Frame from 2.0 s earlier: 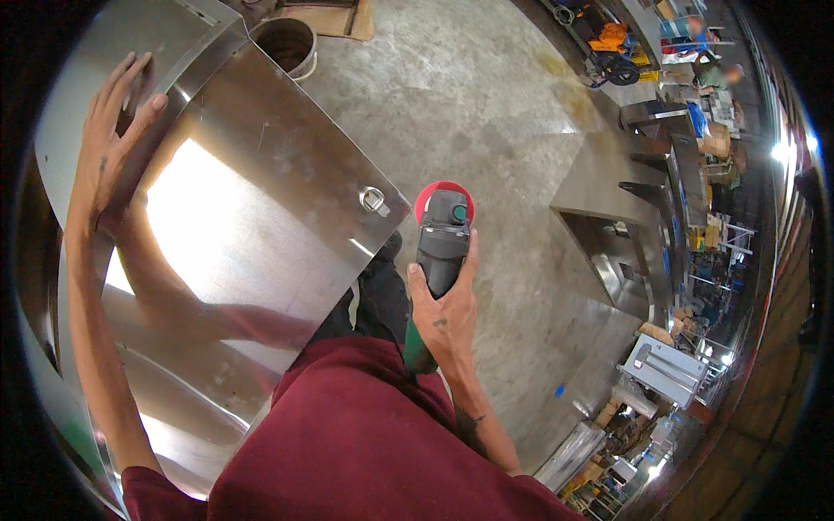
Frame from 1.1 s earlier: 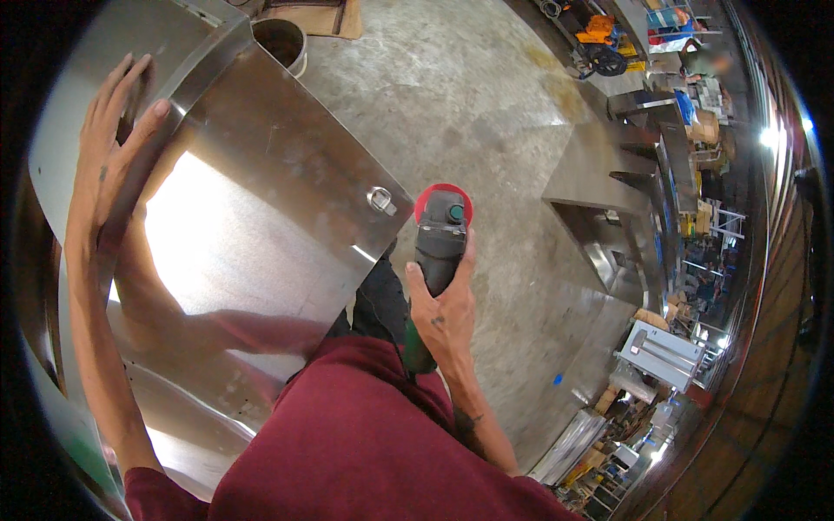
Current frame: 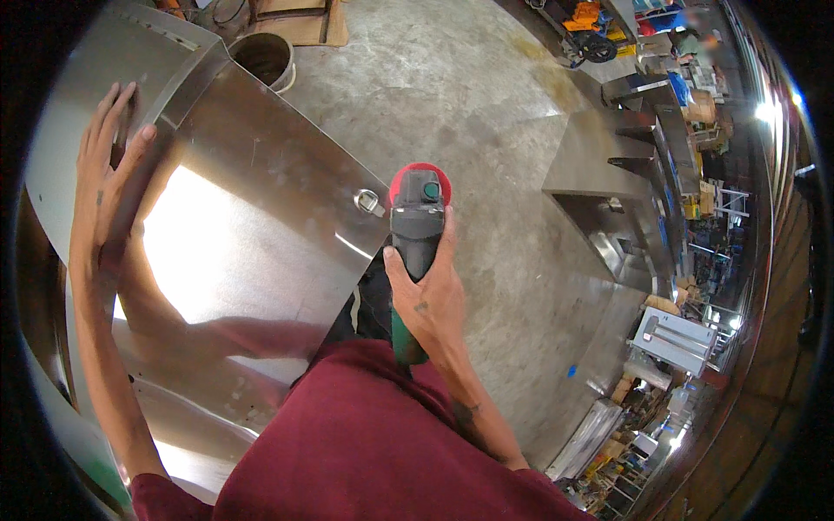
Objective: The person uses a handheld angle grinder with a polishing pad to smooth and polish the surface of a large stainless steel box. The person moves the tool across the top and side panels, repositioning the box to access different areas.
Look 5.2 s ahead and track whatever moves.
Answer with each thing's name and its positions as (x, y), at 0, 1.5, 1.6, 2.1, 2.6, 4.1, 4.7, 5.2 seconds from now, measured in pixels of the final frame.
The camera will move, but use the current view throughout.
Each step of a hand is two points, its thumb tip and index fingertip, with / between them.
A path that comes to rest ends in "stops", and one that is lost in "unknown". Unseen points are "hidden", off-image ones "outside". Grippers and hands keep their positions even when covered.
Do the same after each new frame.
green and gray angle grinder with red polishing pad: (416, 245) (420, 250) (416, 242) (412, 235) (435, 262) (429, 239) (426, 233) (424, 227)
right hand: (393, 256)/(456, 212) (399, 259)/(460, 215) (394, 252)/(456, 206) (389, 242)/(452, 198) (415, 261)/(467, 229) (400, 244)/(468, 195) (393, 243)/(465, 184) (391, 239)/(470, 178)

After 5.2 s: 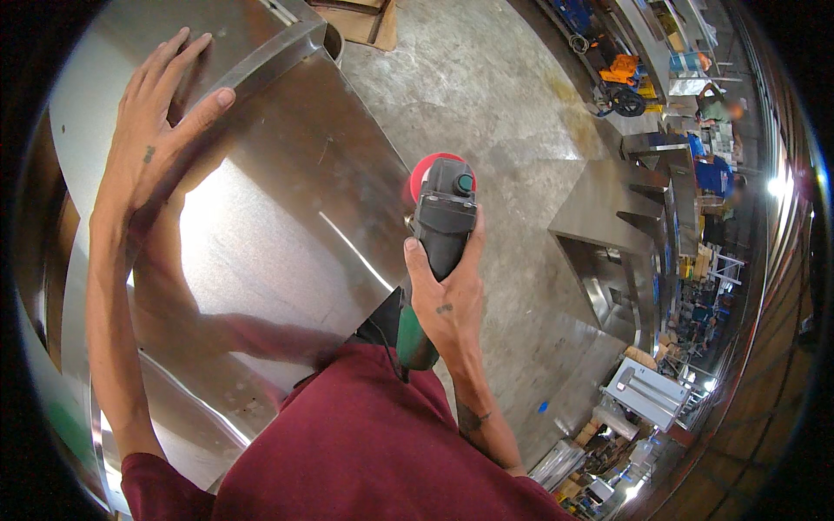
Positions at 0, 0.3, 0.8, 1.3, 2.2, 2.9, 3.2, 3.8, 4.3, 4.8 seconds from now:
green and gray angle grinder with red polishing pad: (440, 241) (442, 240) (441, 233) (440, 230) (440, 227) (442, 227) (442, 223) (443, 232) (449, 235) (449, 229)
right hand: (415, 245)/(482, 210) (414, 245)/(484, 206) (411, 239)/(484, 196) (409, 237)/(487, 190) (404, 234)/(493, 178) (405, 237)/(496, 171) (403, 235)/(496, 166) (399, 245)/(506, 161) (400, 251)/(510, 162) (392, 249)/(513, 149)

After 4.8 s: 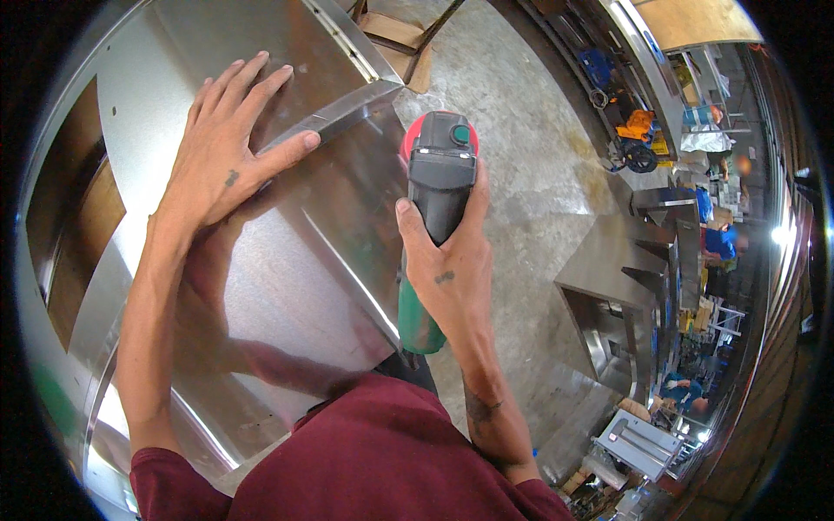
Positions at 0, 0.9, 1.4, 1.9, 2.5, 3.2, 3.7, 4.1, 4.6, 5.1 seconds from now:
green and gray angle grinder with red polishing pad: (439, 208) (427, 192) (423, 176) (421, 175) (453, 195) (553, 329) (579, 337) (605, 333) (610, 242) (590, 131)
left hand: (298, 142)/(280, 71) (292, 145)/(271, 69) (300, 143)/(279, 72) (299, 144)/(276, 73) (304, 145)/(276, 73) (445, 237)/(446, 187) (449, 222)/(426, 183) (483, 296)/(475, 263) (388, 204)/(368, 167) (381, 219)/(324, 215)
right hand: (407, 210)/(481, 170) (394, 184)/(474, 142) (391, 166)/(467, 126) (389, 163)/(469, 122) (460, 150)/(478, 147) (551, 321)/(551, 307) (579, 338)/(580, 321) (606, 336)/(602, 318) (605, 253)/(601, 234) (597, 144)/(576, 117)

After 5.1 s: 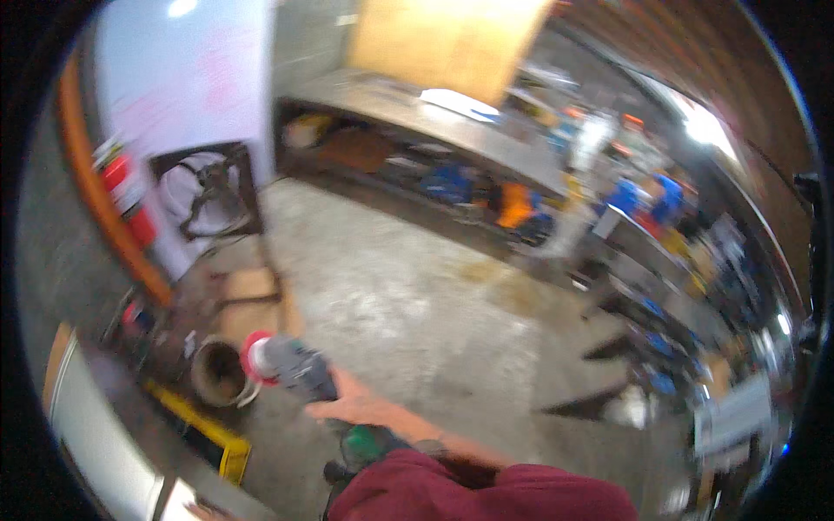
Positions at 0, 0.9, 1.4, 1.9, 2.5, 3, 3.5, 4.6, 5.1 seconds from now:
green and gray angle grinder with red polishing pad: (313, 384) (227, 411) (225, 461) (219, 454) stops
left hand: (212, 500)/(176, 503) (229, 479)/(239, 478) (231, 467)/(235, 454) (220, 460)/(229, 450) stops
right hand: (305, 408)/(306, 369) (240, 436)/(226, 413) (241, 481)/(218, 451) (237, 471)/(218, 441) (234, 469)/(215, 440) (230, 472)/(209, 440) stops

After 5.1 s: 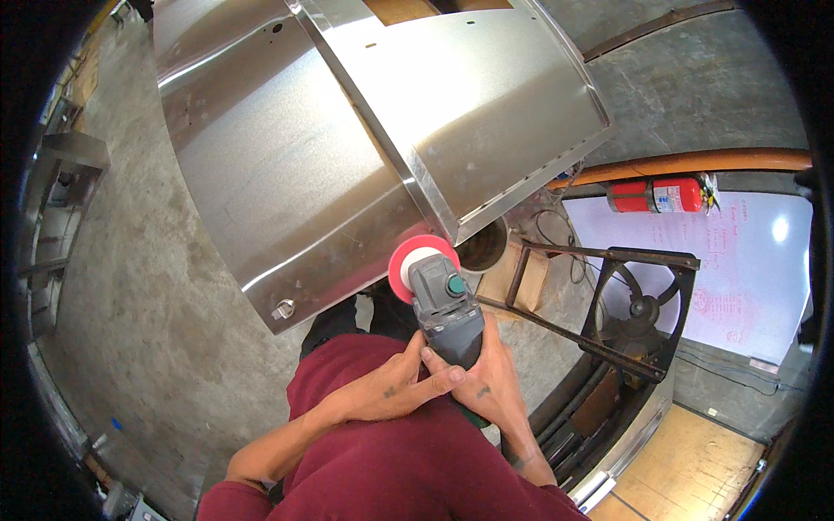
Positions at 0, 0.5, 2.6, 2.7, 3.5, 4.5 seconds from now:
green and gray angle grinder with red polishing pad: (452, 330) (455, 333) (451, 329) (450, 325) (450, 322) (533, 359)
left hand: (459, 374)/(438, 325) (462, 378)/(438, 332) (459, 369)/(440, 324) (458, 365)/(440, 322) (456, 361)/(442, 315) (502, 353)/(510, 288)
right hand: (425, 352)/(463, 314) (426, 357)/(467, 316) (425, 350)/(463, 314) (424, 347)/(462, 312) (425, 342)/(459, 310) (523, 352)/(542, 341)

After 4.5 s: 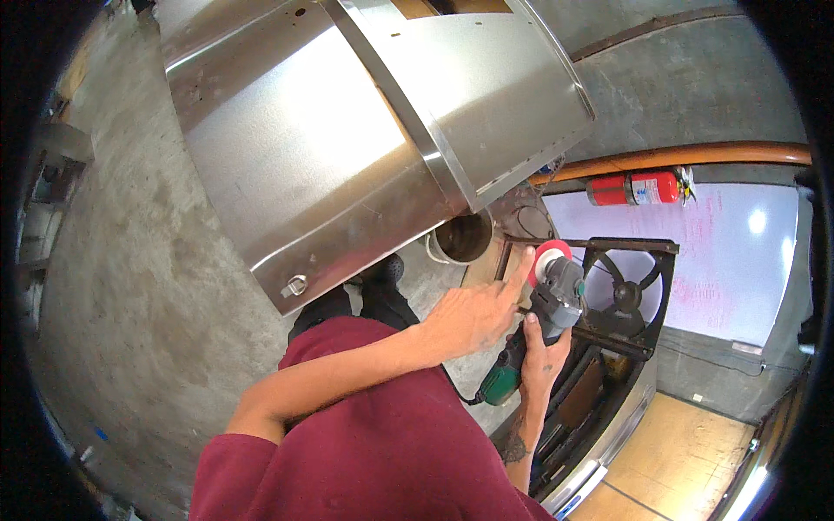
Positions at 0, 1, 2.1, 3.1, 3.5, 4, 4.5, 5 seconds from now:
green and gray angle grinder with red polishing pad: (541, 322) (520, 332) (449, 255) (441, 244) stops
left hand: (514, 315)/(521, 251) (428, 217)/(423, 175) (458, 66)/(443, 76) stops
right hand: (532, 314)/(547, 306) (512, 328)/(519, 320) (454, 241)/(449, 245) (442, 228)/(440, 242) (442, 229)/(443, 243) (449, 233)/(451, 247) stops

